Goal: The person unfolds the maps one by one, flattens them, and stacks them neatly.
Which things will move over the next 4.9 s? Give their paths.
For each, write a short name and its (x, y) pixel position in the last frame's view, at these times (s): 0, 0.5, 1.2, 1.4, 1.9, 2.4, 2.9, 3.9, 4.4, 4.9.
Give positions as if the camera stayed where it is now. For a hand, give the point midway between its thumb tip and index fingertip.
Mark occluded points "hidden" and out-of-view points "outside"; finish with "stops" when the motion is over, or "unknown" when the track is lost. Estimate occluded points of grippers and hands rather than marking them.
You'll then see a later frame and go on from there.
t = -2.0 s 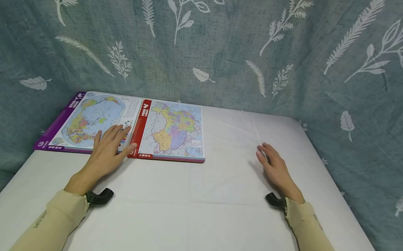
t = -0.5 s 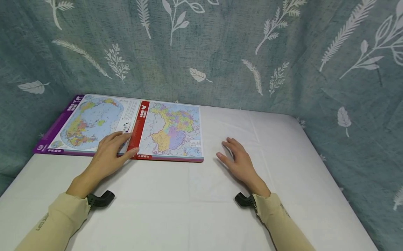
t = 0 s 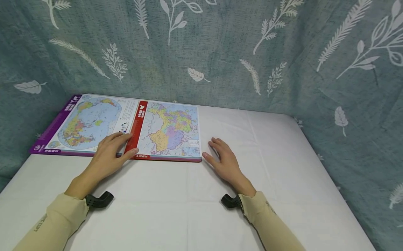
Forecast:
red-edged folding China map: (166, 131) (166, 131) (165, 130) (165, 129) (165, 130) (166, 130) (167, 129) (172, 126) (176, 125) (178, 125)
right hand: (211, 148) (203, 148) (202, 149) (202, 149) (202, 153) (203, 155) (204, 156) (212, 153) (216, 153) (222, 153)

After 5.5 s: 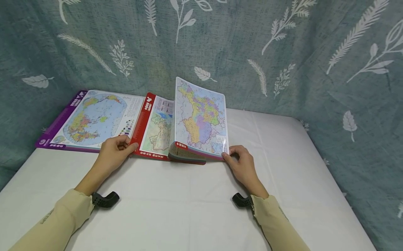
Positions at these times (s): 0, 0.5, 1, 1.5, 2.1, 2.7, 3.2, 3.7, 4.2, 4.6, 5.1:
red-edged folding China map: (186, 123) (188, 124) (190, 124) (193, 123) (197, 124) (201, 124) (207, 123) (210, 124) (213, 124) (217, 126) (219, 127)
right hand: (229, 154) (234, 154) (237, 156) (241, 155) (246, 155) (251, 156) (255, 156) (260, 157) (266, 158) (273, 160) (279, 160)

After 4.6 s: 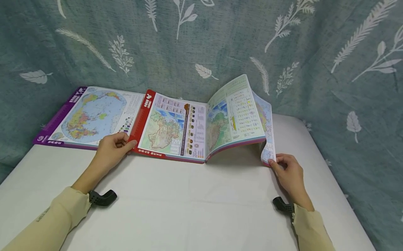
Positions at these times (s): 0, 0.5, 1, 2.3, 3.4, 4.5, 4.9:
red-edged folding China map: (217, 125) (219, 126) (222, 126) (227, 130) (230, 136) stops
left hand: (142, 143) (141, 144) (141, 144) (141, 144) (141, 140) (129, 131) (124, 130)
right hand: (274, 161) (281, 160) (287, 161) (313, 162) (328, 166) (319, 159) (300, 154)

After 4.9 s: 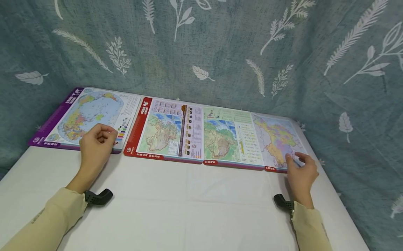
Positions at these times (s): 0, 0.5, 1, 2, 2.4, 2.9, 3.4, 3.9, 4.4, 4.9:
left hand: (122, 131) (117, 129) (111, 128) (91, 125) (81, 128) (68, 128) (54, 131) (53, 129) (51, 129) (54, 129)
right hand: (294, 153) (275, 150) (248, 146) (194, 141) (180, 141) (167, 141) (153, 143) (142, 145) (133, 146) (129, 146)

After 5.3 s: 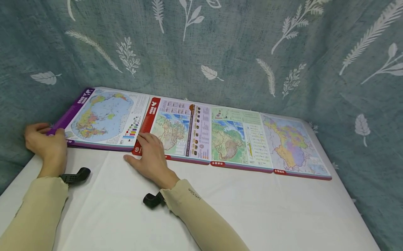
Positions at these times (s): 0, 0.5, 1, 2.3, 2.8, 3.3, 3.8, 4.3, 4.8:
purple-edged folding world map: (101, 117) (107, 117) (115, 119) (144, 124) (151, 126) (160, 128) (165, 131) (169, 133) (173, 132)
left hand: (64, 124) (75, 124) (84, 125) (111, 132) (120, 134) (128, 138) (134, 140) (138, 143) (143, 142)
right hand: (138, 145) (142, 142) (150, 143) (179, 146) (187, 148) (195, 151) (200, 154) (205, 157) (206, 156)

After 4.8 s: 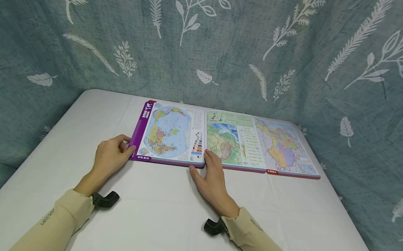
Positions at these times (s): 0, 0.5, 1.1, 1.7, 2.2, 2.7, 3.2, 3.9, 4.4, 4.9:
purple-edged folding world map: (169, 133) (171, 131) (171, 130) (172, 130) (173, 129) (179, 127) (185, 125) (197, 125) (209, 126) (214, 127)
right hand: (202, 157) (204, 155) (206, 153) (207, 157) (208, 157) (214, 155) (225, 154) (245, 155) (257, 156) (265, 158)

